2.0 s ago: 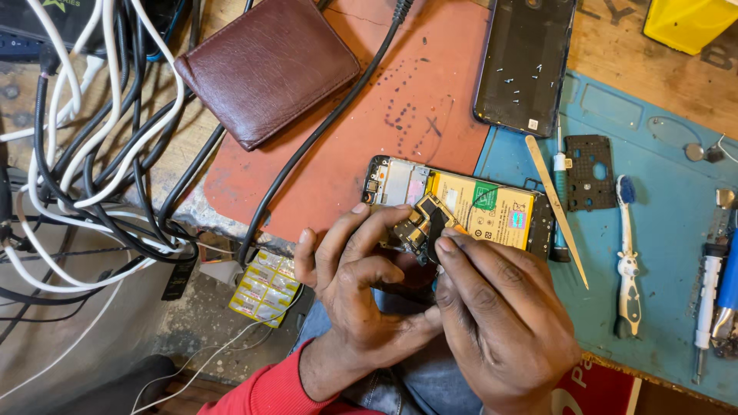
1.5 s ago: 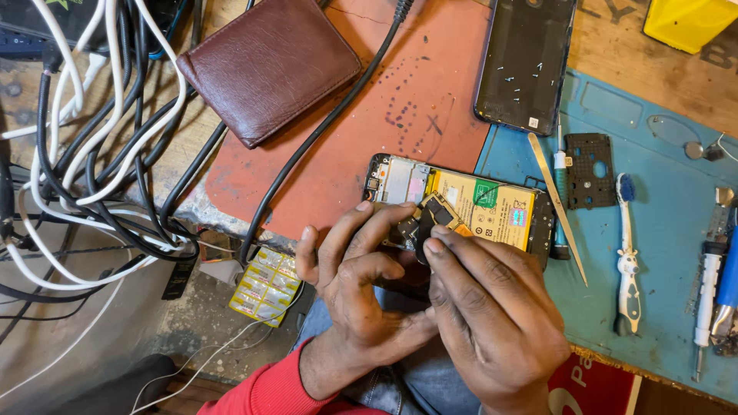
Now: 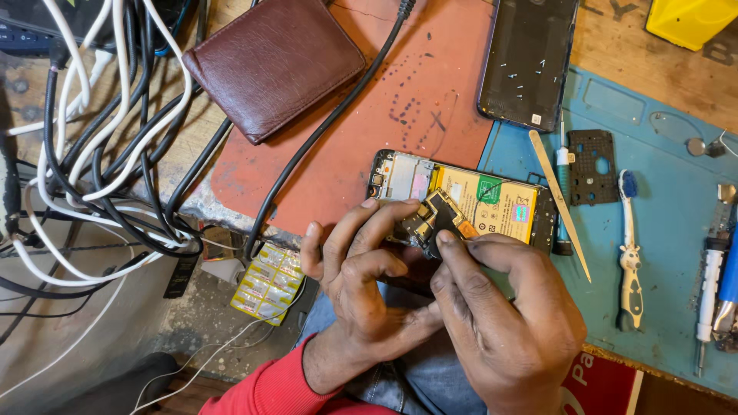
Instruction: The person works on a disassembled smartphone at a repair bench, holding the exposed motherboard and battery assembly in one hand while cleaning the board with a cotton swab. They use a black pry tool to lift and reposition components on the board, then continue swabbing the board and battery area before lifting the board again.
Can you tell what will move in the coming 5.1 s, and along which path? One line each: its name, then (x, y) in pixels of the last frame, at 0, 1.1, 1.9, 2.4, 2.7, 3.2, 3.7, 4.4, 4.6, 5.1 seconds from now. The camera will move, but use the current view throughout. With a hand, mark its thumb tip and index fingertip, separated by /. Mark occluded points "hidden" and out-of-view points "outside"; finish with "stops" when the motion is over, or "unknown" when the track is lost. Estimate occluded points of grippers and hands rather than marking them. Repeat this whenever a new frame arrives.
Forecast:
black pry tool: (442, 222) (444, 223) (444, 225) (443, 224) (450, 228) (454, 233) (450, 227) (456, 228) (454, 226) (481, 230)
right hand: (443, 269)/(450, 235) (445, 268)/(454, 233) (444, 270)/(450, 238) (444, 267)/(452, 233) (453, 269)/(462, 242) (456, 273)/(468, 243) (453, 269)/(461, 234) (462, 266)/(476, 239) (460, 265)/(473, 238) (489, 242)/(512, 234)

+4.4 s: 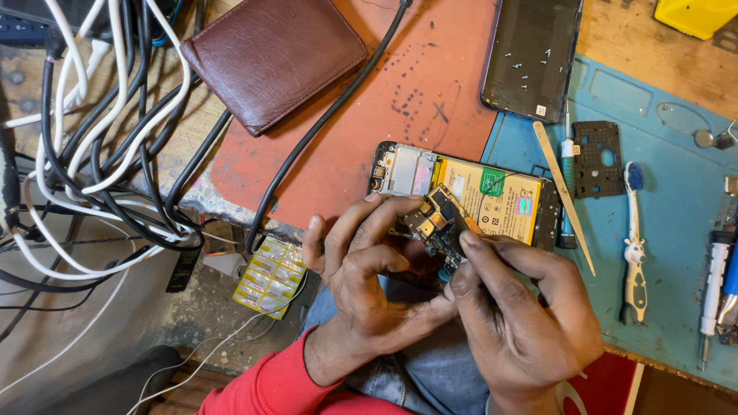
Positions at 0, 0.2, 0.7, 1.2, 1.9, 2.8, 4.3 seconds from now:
black pry tool: (458, 221) (456, 220) (484, 224) (474, 235) (463, 227) (452, 223) (453, 225)
left hand: (465, 273)/(395, 257) (461, 271)/(394, 257) (456, 261)/(395, 257) (458, 267)/(395, 257) (464, 268)/(396, 256) (465, 277)/(395, 255) (464, 277)/(396, 256)
right hand: (464, 260)/(479, 233) (462, 259)/(475, 232) (492, 236)/(515, 227) (474, 249)/(494, 226) (466, 261)/(481, 231) (455, 270)/(460, 234) (457, 259)/(463, 234)

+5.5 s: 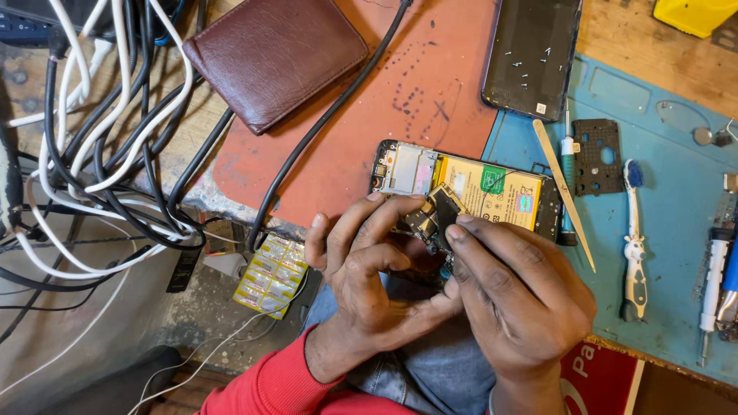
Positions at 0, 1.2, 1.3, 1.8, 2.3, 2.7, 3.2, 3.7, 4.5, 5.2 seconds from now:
phone motherboard: (437, 220) (448, 228) (449, 228) (447, 225) (447, 222) (448, 221) (443, 229) (445, 226) (448, 231) (450, 231)
black pry tool: (447, 218) (490, 243) (497, 235) (535, 188) stops
white toothbrush with blue bristles: (634, 241) (634, 241) (634, 241) (634, 241) (612, 249) (477, 285) (496, 249) (515, 254) (515, 237) (511, 252)
right hand: (455, 250)/(460, 224) (489, 249)/(512, 232) (508, 239)/(532, 227) (612, 255)/(659, 244) (603, 262)/(626, 248) (470, 288)/(478, 260) (496, 252)/(511, 232) (515, 264)/(535, 248) (511, 246)/(522, 220) (502, 239)/(518, 215)

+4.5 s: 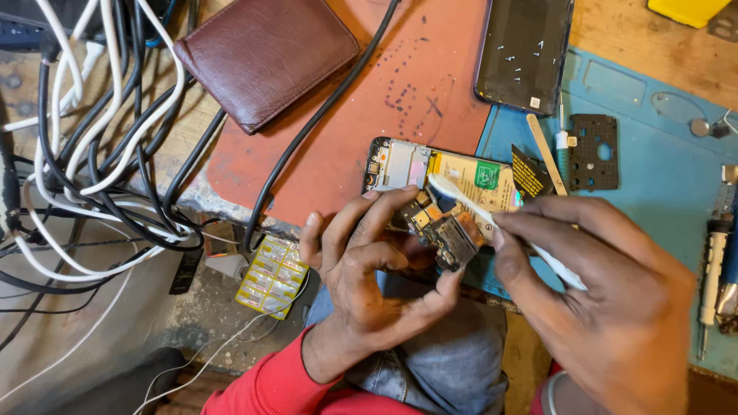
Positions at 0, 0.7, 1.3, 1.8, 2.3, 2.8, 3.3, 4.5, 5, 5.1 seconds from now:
white toothbrush with blue bristles: (507, 232) (503, 245) (513, 239) (534, 260) (520, 255) (509, 253) (506, 252) (499, 247) (515, 246) (517, 263)
left hand: (455, 260)/(394, 252) (455, 253)/(396, 248) (456, 258)/(395, 246) (471, 257)/(401, 228) (470, 263)/(419, 206) (458, 271)/(417, 189) (461, 271)/(416, 191) stops
right hand: (508, 242)/(518, 215) (498, 235)/(514, 211) (512, 245)/(533, 218) (537, 276)/(552, 250) (519, 265)/(532, 242) (501, 253)/(514, 231) (502, 256)/(517, 235) (500, 257)/(514, 239) (523, 262)/(536, 243) (516, 272)/(532, 255)

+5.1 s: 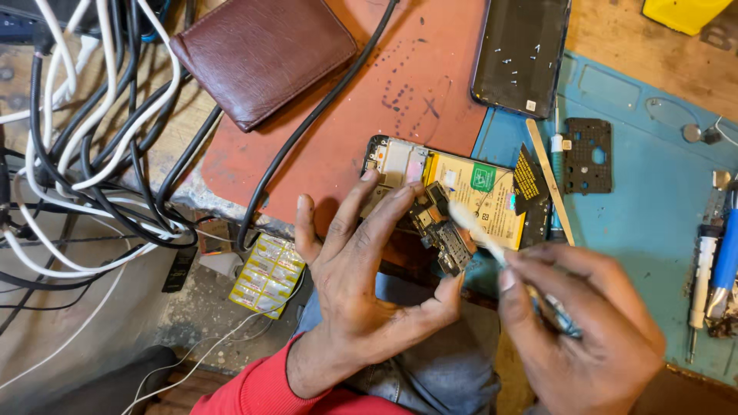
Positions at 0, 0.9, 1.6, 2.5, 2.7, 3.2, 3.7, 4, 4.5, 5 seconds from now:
phone motherboard: (443, 228) (446, 235) (439, 236) (435, 235) (438, 237) (439, 238) (441, 239) (443, 240) (448, 239) (451, 245)
black pry tool: (528, 181) (528, 181) (528, 181) (528, 181) (528, 181) (528, 181) (522, 170) (503, 222) (600, 308) hidden
white toothbrush with blue bristles: (511, 265) (501, 251) (493, 247) (498, 254) (496, 251) (654, 252) (650, 240) stops
left hand: (454, 274)/(407, 195) (456, 277)/(412, 198) (449, 278)/(398, 197) (447, 278)/(395, 197) (447, 278)/(398, 198) (448, 275)/(404, 222) (448, 275)/(405, 226) (450, 276)/(405, 228) (454, 277)/(410, 231) (456, 289)/(405, 233)
right hand: (510, 274)/(526, 257) (505, 259)/(514, 241) (494, 260)/(504, 243) (495, 263)/(505, 244) (492, 255)/(502, 236) (638, 277)/(666, 266) (507, 249)/(524, 197) (505, 269)/(516, 238) (580, 312)/(646, 286) (467, 354)/(474, 335)

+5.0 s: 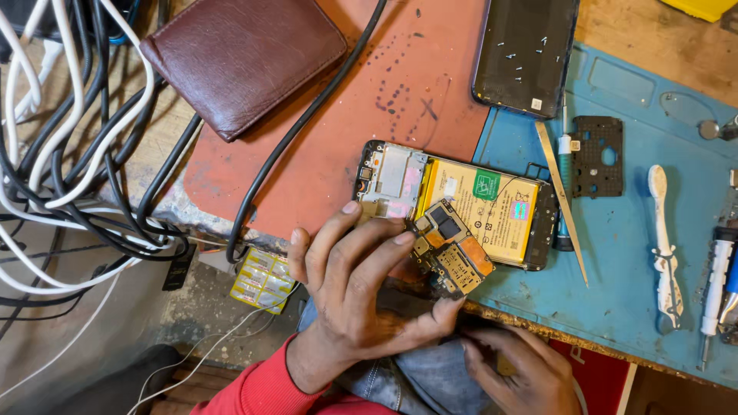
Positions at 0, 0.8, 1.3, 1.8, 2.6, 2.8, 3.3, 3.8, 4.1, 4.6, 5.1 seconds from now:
phone motherboard: (452, 248) (453, 248) (456, 251) (460, 254) (471, 231) (463, 226) (455, 219) (452, 213) (446, 209) (459, 207) (463, 207)
black pry tool: hidden hidden (515, 254) (524, 242) (522, 245) (521, 246) (569, 222) (553, 222) (545, 215) (538, 209) (545, 208)
left hand: (457, 293)/(403, 237) (467, 294)/(411, 234) (472, 292)/(404, 242) (479, 303)/(400, 247) (480, 292)/(449, 174) (482, 280)/(421, 197) (473, 271)/(409, 214) (467, 264)/(401, 207) (455, 259)/(396, 212) (461, 252)/(404, 212) (463, 245)/(413, 201)
right hand: (469, 351)/(476, 332) (522, 360)/(556, 371) (507, 256)/(551, 249) (542, 248)/(597, 222) (544, 248)/(581, 227) (541, 248)/(582, 226) (572, 237)/(619, 223) (565, 241)/(597, 241) (554, 236)/(596, 226) (545, 230)/(571, 231) (549, 228)/(577, 226)

